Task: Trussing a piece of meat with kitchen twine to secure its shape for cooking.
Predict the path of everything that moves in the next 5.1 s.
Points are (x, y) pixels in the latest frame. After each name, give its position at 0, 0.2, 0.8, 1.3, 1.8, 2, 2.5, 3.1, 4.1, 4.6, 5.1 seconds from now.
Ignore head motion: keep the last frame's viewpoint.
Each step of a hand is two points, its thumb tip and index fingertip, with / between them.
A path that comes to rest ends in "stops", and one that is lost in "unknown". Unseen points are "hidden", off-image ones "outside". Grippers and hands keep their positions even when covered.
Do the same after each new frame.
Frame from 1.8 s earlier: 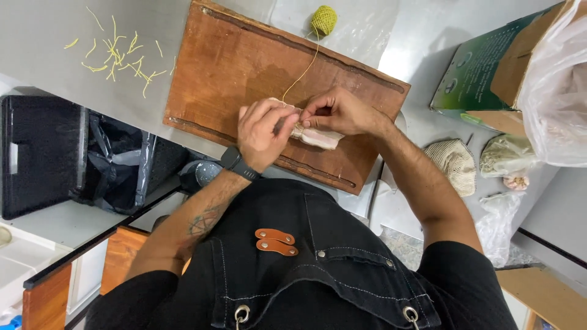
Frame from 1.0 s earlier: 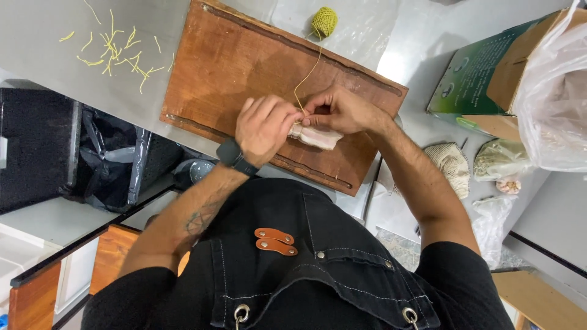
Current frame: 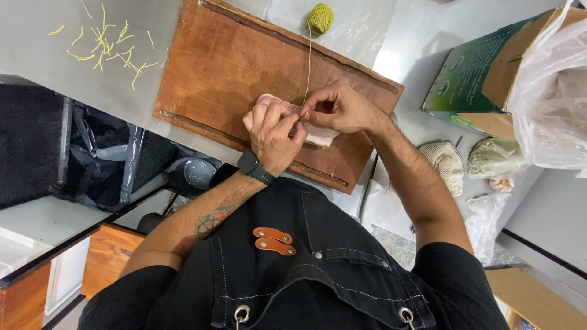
white-handled knife: hidden hidden hidden hidden (382, 177) (380, 174) (384, 196) (302, 172) (294, 154) (348, 175) (384, 164)
strand of yellow twine: (307, 84) (307, 85) (308, 85) (312, 79) (314, 70) (312, 61) (310, 57) (310, 51) (314, 44) (274, 55) (234, 65)
left hand: (298, 120)/(297, 120) (297, 119)/(297, 122) (293, 134)/(289, 140) (291, 137)/(286, 141) (302, 129)/(328, 126) (299, 111)/(304, 108) (297, 121)/(308, 116) (300, 112)/(291, 97) (307, 110)/(303, 104) (306, 98)/(306, 94) (137, 55)/(134, 51)
right hand: (301, 117)/(304, 120) (302, 118)/(304, 120) (303, 113)/(307, 116) (306, 107)/(306, 111) (381, 164)/(390, 153) (369, 193)/(389, 185) (364, 219)/(380, 206) (292, 190)/(314, 168) (280, 167)/(304, 150) (336, 191)/(351, 178) (363, 185)/(381, 178)

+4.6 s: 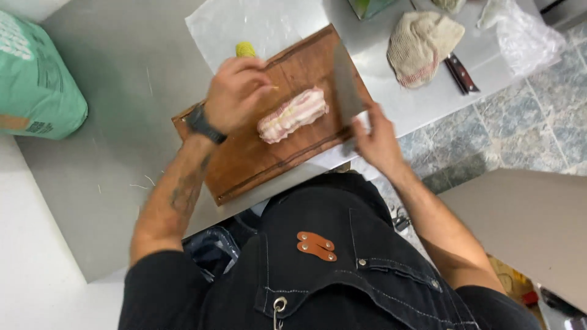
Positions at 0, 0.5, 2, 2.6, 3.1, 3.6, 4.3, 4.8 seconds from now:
white-handled knife: (354, 103) (381, 76) (386, 84) stops
strand of yellow twine: (244, 99) (231, 130) (225, 112) (238, 121) (243, 97) (244, 96) (250, 113) (250, 115)
left hand: (269, 85)/(268, 85) (181, 178)/(179, 177) (201, 147)/(203, 132) (235, 167)/(229, 164) (295, 135)/(291, 97) (292, 130)/(289, 94) (247, 149)/(240, 140) (246, 151)/(251, 151)
right hand: (356, 118)/(358, 101) (382, 103)/(388, 85) (207, 147)/(195, 126) (238, 167)/(238, 165) (257, 178)/(261, 171) (265, 181)/(264, 174) (264, 181)/(267, 177) (248, 165)/(250, 166)

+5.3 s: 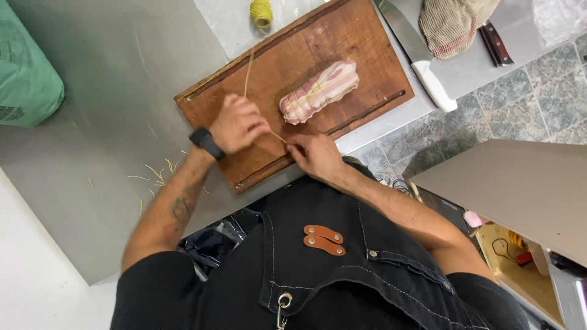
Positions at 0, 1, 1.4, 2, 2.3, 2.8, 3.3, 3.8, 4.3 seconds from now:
strand of yellow twine: (261, 119) (322, 73) (339, 105) (347, 115) (345, 109) (316, 59) (309, 51) (305, 44) (302, 42)
left hand: (271, 129)/(264, 126) (321, 65)/(308, 62) (318, 63)/(302, 59) (321, 71)/(310, 64) (317, 63)/(308, 58) (315, 53)/(321, 47) (307, 36)/(309, 17) (312, 67)/(313, 65) (324, 70)/(321, 59)
right hand: (291, 146)/(289, 147) (345, 120)/(342, 108) (348, 120)/(347, 123) (371, 148)/(371, 157) (359, 123)/(360, 130) (318, 66)/(314, 58) (316, 63)/(316, 71) (315, 55)/(313, 62) (317, 62)/(314, 66)

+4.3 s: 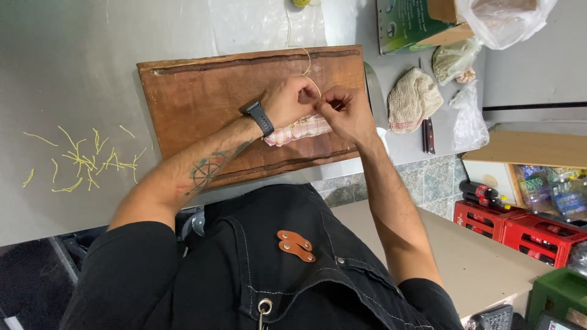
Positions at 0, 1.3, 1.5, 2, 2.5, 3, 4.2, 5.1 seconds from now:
left hand: (318, 109)/(318, 99) (319, 128)/(318, 136) (323, 128)/(319, 137) (322, 127)/(315, 134) (319, 124)/(318, 123) (318, 117)/(317, 110) (305, 106)/(304, 106) (317, 118)/(316, 116)
right hand: (319, 103)/(316, 105) (321, 96)/(321, 98) (317, 91)/(320, 94) (328, 101)/(330, 105) (324, 126)/(318, 119) (322, 121)/(323, 123) (316, 116)/(319, 117) (323, 119)/(321, 119)

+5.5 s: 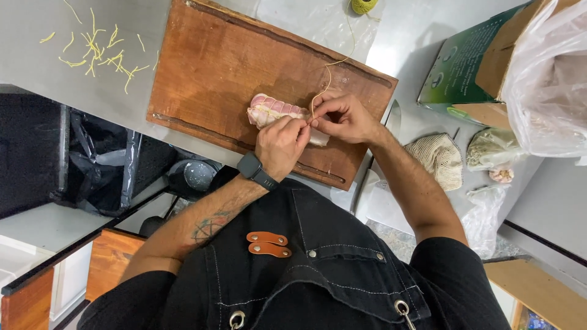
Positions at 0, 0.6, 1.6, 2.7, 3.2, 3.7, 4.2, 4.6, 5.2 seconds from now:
bacon-wrapped meat roll: (289, 119) (289, 118) (300, 127) (291, 122) stops
white-handled knife: (376, 167) (376, 167) (376, 167) (312, 182) (315, 184) (305, 182) (302, 169) (310, 195) (375, 174)
strand of yellow twine: (323, 90) (322, 87) (328, 83) (331, 79) (326, 78) (338, 81) (341, 74) (333, 77) hidden
left hand: (305, 126)/(305, 127) (307, 133)/(297, 139) (309, 145)/(320, 113) (304, 117)/(288, 116) (299, 109)/(282, 113) (316, 105)/(307, 104) (317, 98)/(309, 98) (320, 97)/(322, 91) (323, 89)/(318, 85)
right hand: (309, 126)/(309, 123) (311, 116)/(312, 116) (382, 142)/(387, 135) (304, 191)/(327, 170) (306, 193)/(328, 169) (301, 188)/(320, 164) (296, 173)/(315, 153) (304, 205)/(325, 183) (357, 191)/(372, 182)

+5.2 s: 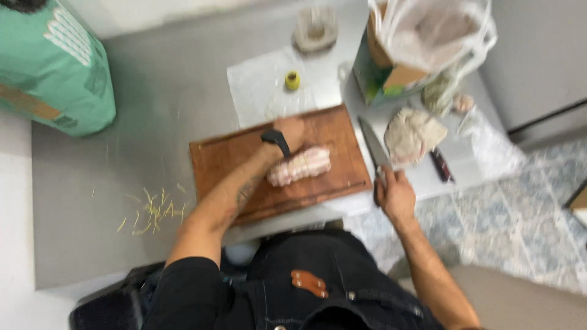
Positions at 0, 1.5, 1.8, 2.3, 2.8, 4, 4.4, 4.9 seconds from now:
strand of yellow twine: hidden (263, 108) (275, 111) (296, 115) (329, 151) (319, 184) (323, 193) (313, 174)
left hand: (303, 135)/(299, 136) (150, 227)/(150, 223) (166, 202)/(159, 195) (296, 118)/(299, 110) (331, 143)/(320, 142) (306, 141)/(296, 137) (311, 145)/(302, 139) (310, 143)/(301, 135)
right hand: (377, 180)/(382, 167) (286, 124)/(294, 133) (271, 101)/(264, 93) (297, 116)/(298, 115) (349, 175)/(340, 162) (327, 201)/(325, 196) (335, 215)/(337, 222) (315, 163)/(312, 169)

